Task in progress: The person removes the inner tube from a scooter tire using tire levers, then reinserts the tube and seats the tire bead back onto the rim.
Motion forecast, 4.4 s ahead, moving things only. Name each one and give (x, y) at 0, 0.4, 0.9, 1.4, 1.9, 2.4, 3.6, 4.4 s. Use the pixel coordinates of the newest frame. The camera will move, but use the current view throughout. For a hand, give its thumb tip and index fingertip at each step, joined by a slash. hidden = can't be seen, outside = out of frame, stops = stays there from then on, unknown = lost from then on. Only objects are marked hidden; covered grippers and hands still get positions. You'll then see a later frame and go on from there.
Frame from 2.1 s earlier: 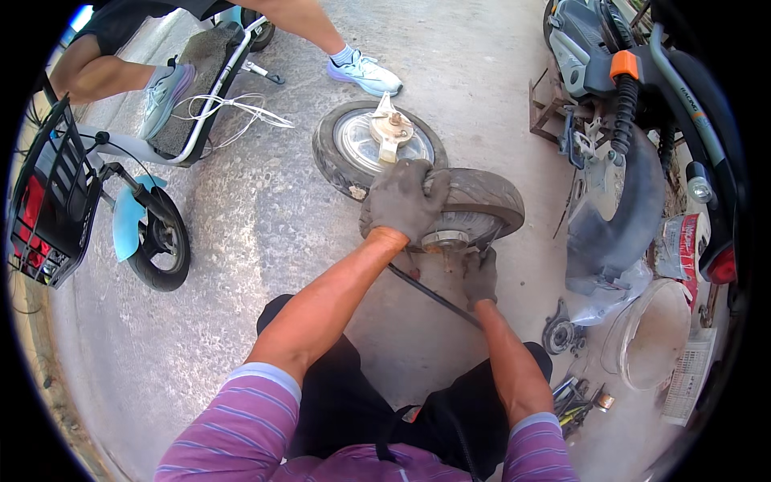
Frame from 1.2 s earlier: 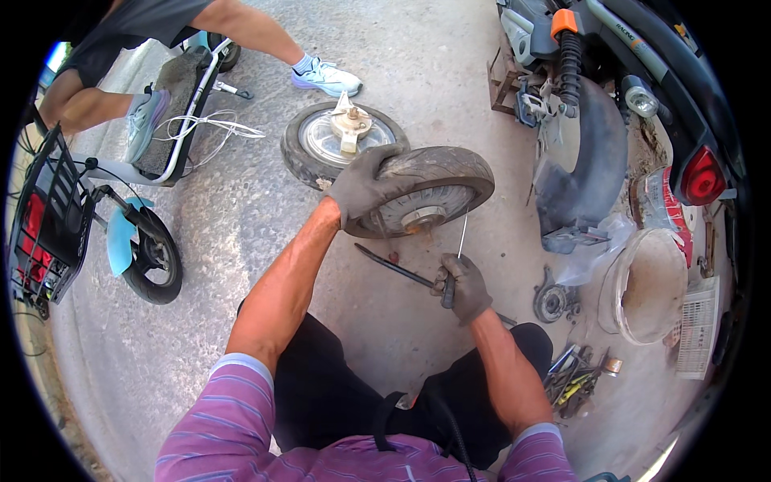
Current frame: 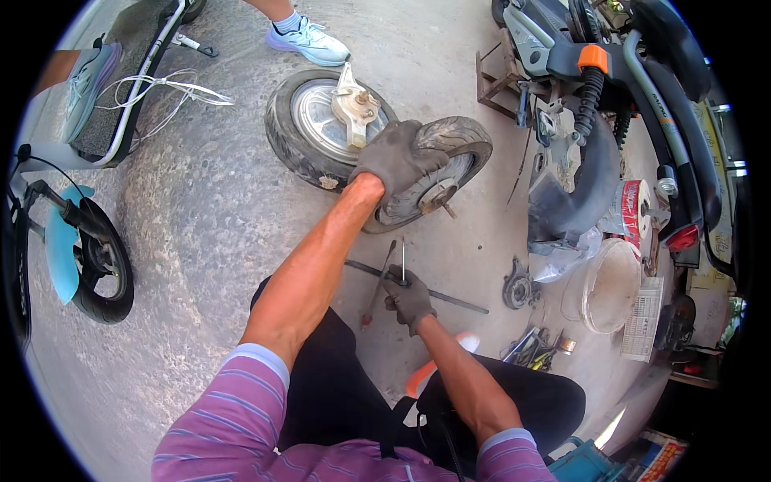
black rubber scooter tire: (428, 169) (441, 205) (469, 232) (461, 225) (451, 208) (449, 201) (457, 198) (464, 210)
hub motor wheel rim with axle and cable: (431, 189) (442, 207) (463, 212) (454, 230) (450, 229) (448, 223) (462, 213) (449, 218)
blue-handled screwdriver: (404, 275) (457, 255) (517, 276) (494, 274) (516, 263) (498, 247) (448, 231) hidden
left hand: (439, 151)/(408, 124) (459, 191)/(450, 180) (424, 294)/(431, 236) (438, 240)/(447, 202) (472, 215)/(469, 169) (452, 201)/(437, 172) (469, 197)/(446, 160) (489, 224)/(475, 178)
right hand: (382, 270)/(387, 266) (460, 230)/(442, 233) (506, 250)/(485, 257) (514, 243)/(495, 240) (506, 267)/(506, 244) (500, 277)/(499, 245) (430, 228)/(431, 233) (448, 245)/(450, 252)

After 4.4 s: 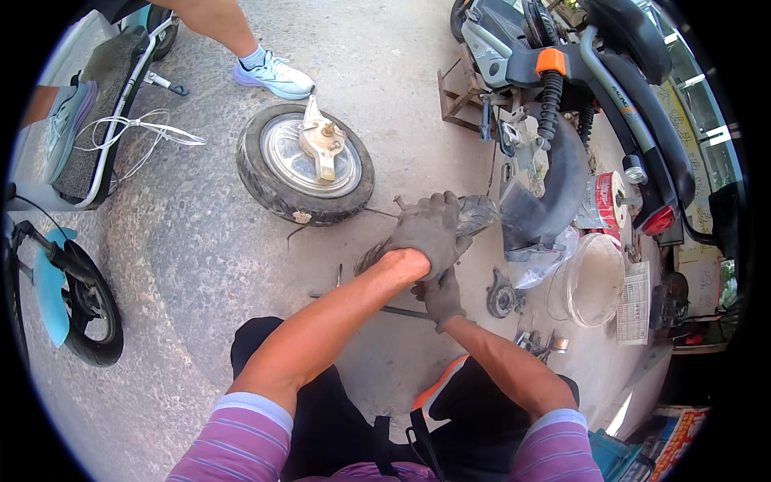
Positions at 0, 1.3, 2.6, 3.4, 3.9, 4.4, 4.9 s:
hub motor wheel rim with axle and cable: (422, 239) (441, 243) (439, 240) (439, 236) (437, 232) (436, 233) (430, 245)
blue-handled screwdriver: hidden (409, 342) hidden (469, 239) (436, 256) (477, 231) (495, 218)
left hand: (462, 239)/(443, 196) (475, 208)/(443, 176) (473, 184)/(443, 172) (484, 186)/(438, 176) (480, 190)/(436, 164) (462, 181)/(421, 174) (459, 223)/(423, 211)
right hand: (425, 264)/(428, 270) (416, 362)/(417, 366) (498, 225)/(499, 223) (476, 255)/(475, 233) (436, 277)/(437, 270) (469, 254)/(463, 252) (478, 227)/(468, 227)

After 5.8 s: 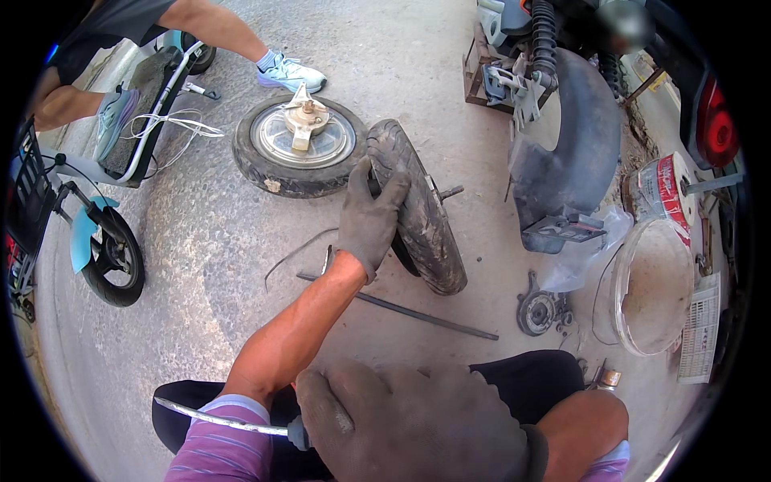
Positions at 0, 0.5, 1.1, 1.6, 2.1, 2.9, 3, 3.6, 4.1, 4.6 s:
black rubber scooter tire: (417, 207) (434, 200) (435, 194) (428, 201) (397, 224) (389, 169) (388, 168) (386, 165) (386, 168) (384, 177)
hub motor wheel rim with axle and cable: (400, 223) (408, 204) (416, 206) (424, 236) (394, 255) (385, 207) (384, 206) (386, 205) (381, 212) (378, 223)
blue-handled screwdriver: (259, 428) (484, 169) (478, 178) (470, 207) (470, 192) (460, 205) (454, 203) (443, 187) (456, 170) (468, 165)
left hand: (405, 175)/(377, 165) (430, 174)/(398, 157) (439, 174)/(410, 158) (420, 217)/(438, 164) (368, 244)/(365, 200) (371, 176)/(357, 139) (371, 175)/(356, 138) (377, 174)/(357, 143) (386, 189)/(369, 151) (378, 204)/(371, 163)
right hand: (350, 418)/(344, 396) (472, 193)/(475, 181) (442, 216)/(471, 159) (448, 255)/(453, 186) (461, 210)/(473, 178) (472, 226)/(474, 199) (460, 225)/(465, 195) (440, 204)/(445, 187) (457, 190)/(461, 150) (437, 175)/(432, 149)

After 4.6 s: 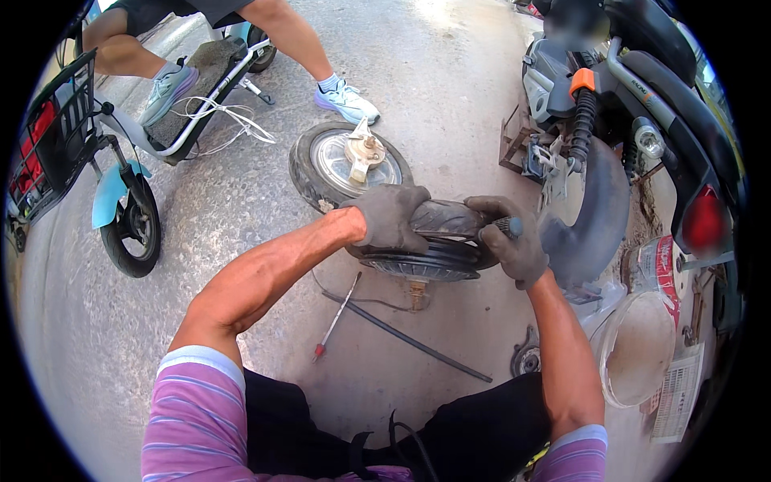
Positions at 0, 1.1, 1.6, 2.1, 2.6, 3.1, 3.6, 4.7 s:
black rubber scooter tire: (431, 224) (409, 232) (413, 232) (417, 228) (415, 228) (410, 226) (409, 234) (407, 236)
hub motor wheel rim with axle and cable: (419, 261) (417, 261) (414, 259) (419, 255) (416, 259) (414, 259) (411, 269) (407, 277)
blue-handled screwdriver: (502, 227) (494, 216) (482, 217) (475, 209) (468, 214) (462, 214) (457, 230) (469, 230)
metal tire lever with red grip: (339, 316) (339, 316) (341, 312) (303, 276) (331, 263) (336, 259) (342, 191) (404, 188)
left hand: (422, 246)/(418, 208) (372, 267)/(358, 253) (326, 349)/(313, 346) (263, 285)/(275, 277) (269, 280)/(293, 266) (308, 290)/(320, 253) (352, 156)/(361, 146) (434, 106)/(429, 136)
right hand: (479, 232)/(474, 207) (476, 205)/(465, 204) (458, 209)/(453, 206) (448, 206)/(449, 207) (436, 212)/(445, 214) (429, 214)/(442, 221) (425, 228)/(437, 229) (444, 215)/(448, 216)

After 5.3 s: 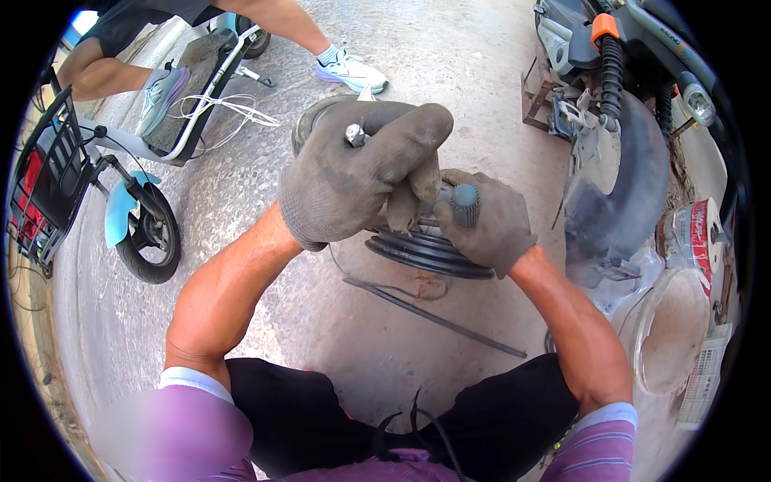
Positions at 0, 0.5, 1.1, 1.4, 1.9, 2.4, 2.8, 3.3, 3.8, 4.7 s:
black rubber scooter tire: (434, 212) (416, 213) (421, 205) (419, 200) (414, 201) (419, 200) (419, 198) (423, 191) (418, 188) (423, 193)
hub motor wheel rim with axle and cable: (429, 251) (419, 259) (426, 245) (429, 247) (423, 252) (430, 245) (429, 243) (447, 237) (446, 226) (439, 226)
blue-handled screwdriver: (464, 207) (457, 222) (459, 197) (454, 210) (463, 196) (454, 187) (457, 178) (455, 164) (445, 132) (539, 165)
metal tire lever with red grip: (376, 169) (405, 176) (374, 151) (349, 224) (406, 160) (338, 176) (397, 313) (373, 325) stops
left hand: (432, 133)/(431, 147) (430, 58)/(433, 110) (422, 85)/(412, 154) (373, 181)/(377, 236) (406, 55)/(417, 86) (277, 16)/(320, 118) (404, 332)/(392, 323) (448, 256)/(452, 213) (447, 244)/(448, 211) (444, 242)/(435, 208)
right hand: (442, 212)/(444, 175) (434, 226)/(441, 184) (437, 201)/(444, 174) (437, 206)/(446, 180) (433, 195)/(451, 186) (434, 186)/(460, 188) (432, 183)/(454, 182) (434, 167)/(454, 169) (417, 133)/(445, 145) (520, 157)/(521, 174)

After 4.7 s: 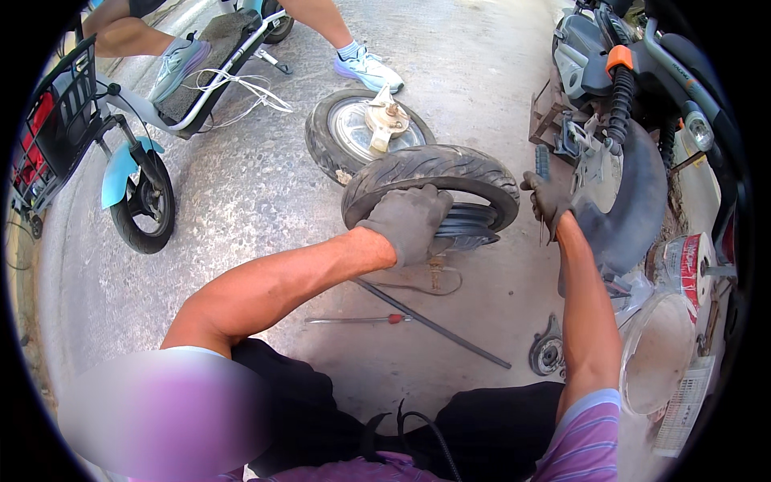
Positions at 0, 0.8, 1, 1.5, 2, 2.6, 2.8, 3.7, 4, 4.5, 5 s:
black rubber scooter tire: (431, 190) (418, 180) (415, 179) (414, 181) (420, 180) (435, 191) (435, 188) (451, 184) (453, 185) (436, 190) (419, 201)
hub motor wheel rim with axle and cable: (443, 224) (439, 215) (424, 210) (430, 220) (432, 254) (419, 278) (364, 296) (194, 275) (198, 284) (187, 281) (187, 281)
blue-handled screwdriver: (542, 181) (498, 245) stops
left hand: (446, 240)/(441, 207) (455, 225)/(437, 190) (468, 224)/(448, 188) (453, 220)/(459, 203) (433, 271)/(447, 252) (404, 291)/(411, 258) (355, 301)/(348, 262) (161, 266)/(165, 276) (162, 286)/(169, 292) (220, 173)/(217, 161) (389, 211)/(377, 163)
right hand: (525, 171)/(523, 187) (450, 133)/(469, 145) (449, 131)/(468, 145) (439, 114)/(454, 132) (457, 112)/(467, 129) (477, 129)/(484, 142) (485, 131)/(489, 143) (517, 130)/(511, 115) (519, 129)/(519, 120) (487, 130)/(491, 144) (450, 147)/(456, 148)

